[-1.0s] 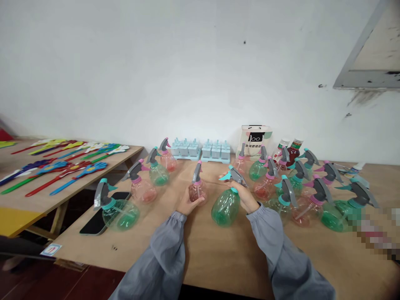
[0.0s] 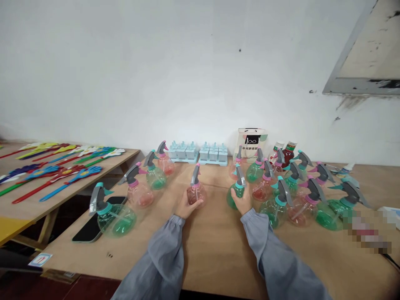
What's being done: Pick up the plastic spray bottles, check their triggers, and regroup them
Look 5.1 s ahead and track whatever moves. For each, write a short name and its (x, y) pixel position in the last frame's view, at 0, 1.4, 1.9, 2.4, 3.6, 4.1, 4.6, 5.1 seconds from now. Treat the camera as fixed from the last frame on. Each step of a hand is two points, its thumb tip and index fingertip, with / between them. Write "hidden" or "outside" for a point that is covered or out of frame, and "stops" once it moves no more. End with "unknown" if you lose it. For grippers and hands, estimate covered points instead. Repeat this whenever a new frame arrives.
green spray bottle: (238, 192) (239, 181) stops
pink spray bottle: hidden (218, 207) (220, 204) (222, 208) (223, 216) (223, 216) (222, 215) (236, 208)
green spray bottle: (114, 215) (114, 215) (114, 215) (183, 203) (204, 188) stops
right hand: (232, 188)/(239, 179) (212, 214)/(229, 189) (215, 198)/(228, 179) (220, 189)/(217, 180) (224, 195)/(220, 190) (223, 194)/(221, 190) (222, 194)/(220, 189) (232, 189)/(236, 184)

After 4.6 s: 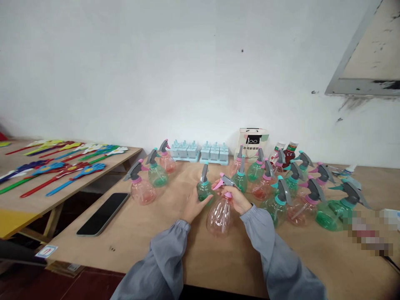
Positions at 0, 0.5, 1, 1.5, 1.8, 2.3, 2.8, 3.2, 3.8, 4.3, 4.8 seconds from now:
pink spray bottle: (221, 212) (235, 205) (244, 201) (243, 197) stops
green spray bottle: (204, 188) (205, 188) (205, 189) (209, 192) (214, 201) (214, 214) (214, 214) (214, 217) (209, 215) (208, 217) (209, 209)
pink spray bottle: (142, 187) (142, 187) (142, 187) (142, 187) (142, 187) (142, 187) (170, 186) (188, 185) stops
right hand: (222, 192)/(220, 188) (232, 188)/(236, 183) (237, 187)/(244, 176) (213, 211)/(221, 190) (206, 188)/(211, 172) (211, 187)/(205, 183) (213, 190)/(208, 186) (214, 190)/(208, 187) (214, 188)/(206, 183) (212, 189)/(205, 184) (213, 185)/(209, 180)

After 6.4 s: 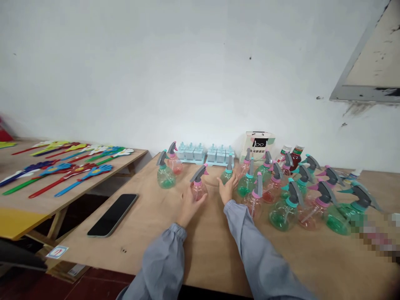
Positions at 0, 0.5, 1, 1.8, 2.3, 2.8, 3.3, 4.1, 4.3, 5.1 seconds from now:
green spray bottle: (229, 173) (226, 175) (233, 165) stops
pink spray bottle: (199, 187) (197, 189) (198, 189) (233, 217) (229, 214) (224, 211) (226, 217) (225, 216) (226, 216) (227, 192)
green spray bottle: (166, 173) (166, 173) (166, 173) (166, 172) (181, 187) (189, 193) stops
left hand: (204, 193)/(194, 181) (203, 195)/(194, 183) (205, 197)/(191, 183) (171, 173)/(149, 169) (187, 189)/(174, 182) (195, 196)/(183, 185) stops
right hand: (219, 175)/(233, 171) (219, 188)/(219, 189) (219, 178)/(218, 177) (218, 197)/(211, 189) (219, 192)/(211, 188) (220, 190)/(215, 189) (219, 194)/(214, 193) (218, 195)/(211, 193) (218, 193)/(213, 192) (218, 186)/(228, 177)

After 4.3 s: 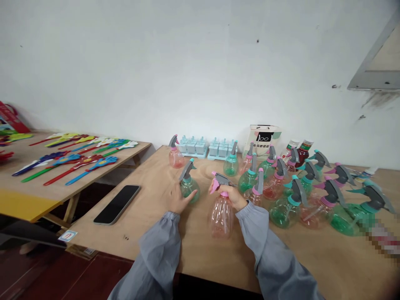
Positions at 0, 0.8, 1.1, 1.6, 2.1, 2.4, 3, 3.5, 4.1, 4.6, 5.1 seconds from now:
pink spray bottle: (222, 212) (225, 187) (225, 185) (227, 173) stops
green spray bottle: (189, 187) (189, 187) (189, 187) (194, 187) (205, 196) (209, 202) (214, 203) (213, 212) (215, 219) (211, 224) (206, 221)
pink spray bottle: (176, 155) (176, 155) (176, 155) (176, 155) (176, 155) (176, 155) (175, 154) (180, 166) (184, 186) stops
left hand: (194, 190)/(184, 180) (195, 189)/(184, 179) (195, 189)/(184, 179) (195, 190)/(190, 180) (206, 208)/(204, 191) (207, 212)/(205, 195) (175, 158)/(165, 156) (185, 169)/(176, 163) (192, 190)/(183, 180) stops
right hand: (216, 188)/(211, 187) (217, 180)/(228, 172) (221, 182)/(229, 174) (216, 182)/(230, 171) (195, 192)/(210, 168) (196, 191)/(210, 170) (208, 191)/(205, 177) (210, 189)/(203, 179) (210, 191)/(205, 189) (209, 195)/(204, 192) (208, 195)/(204, 190)

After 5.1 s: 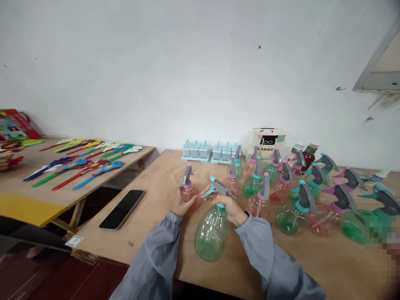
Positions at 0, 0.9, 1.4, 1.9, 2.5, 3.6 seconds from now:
green spray bottle: (212, 228) (230, 208) (233, 208) (228, 206) stops
pink spray bottle: (188, 192) (191, 193) (195, 198) (198, 205) (204, 220) hidden
right hand: (213, 201)/(209, 196) (223, 194)/(231, 185) (228, 198)/(246, 184) (226, 210)/(243, 192) (226, 213)/(236, 196) (226, 214)/(234, 197)

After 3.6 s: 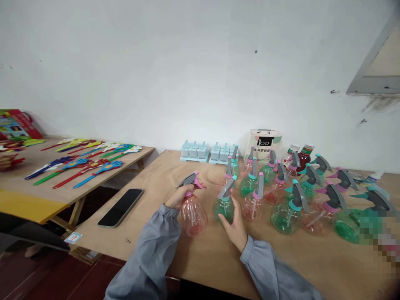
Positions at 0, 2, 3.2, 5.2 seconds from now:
pink spray bottle: (228, 174) (228, 174) (227, 184) (227, 199)
green spray bottle: (224, 206) (220, 208) (202, 219) (210, 229)
right hand: (221, 212)/(230, 196) (220, 219)/(225, 199) (222, 192)/(233, 181) (221, 204)/(231, 190)

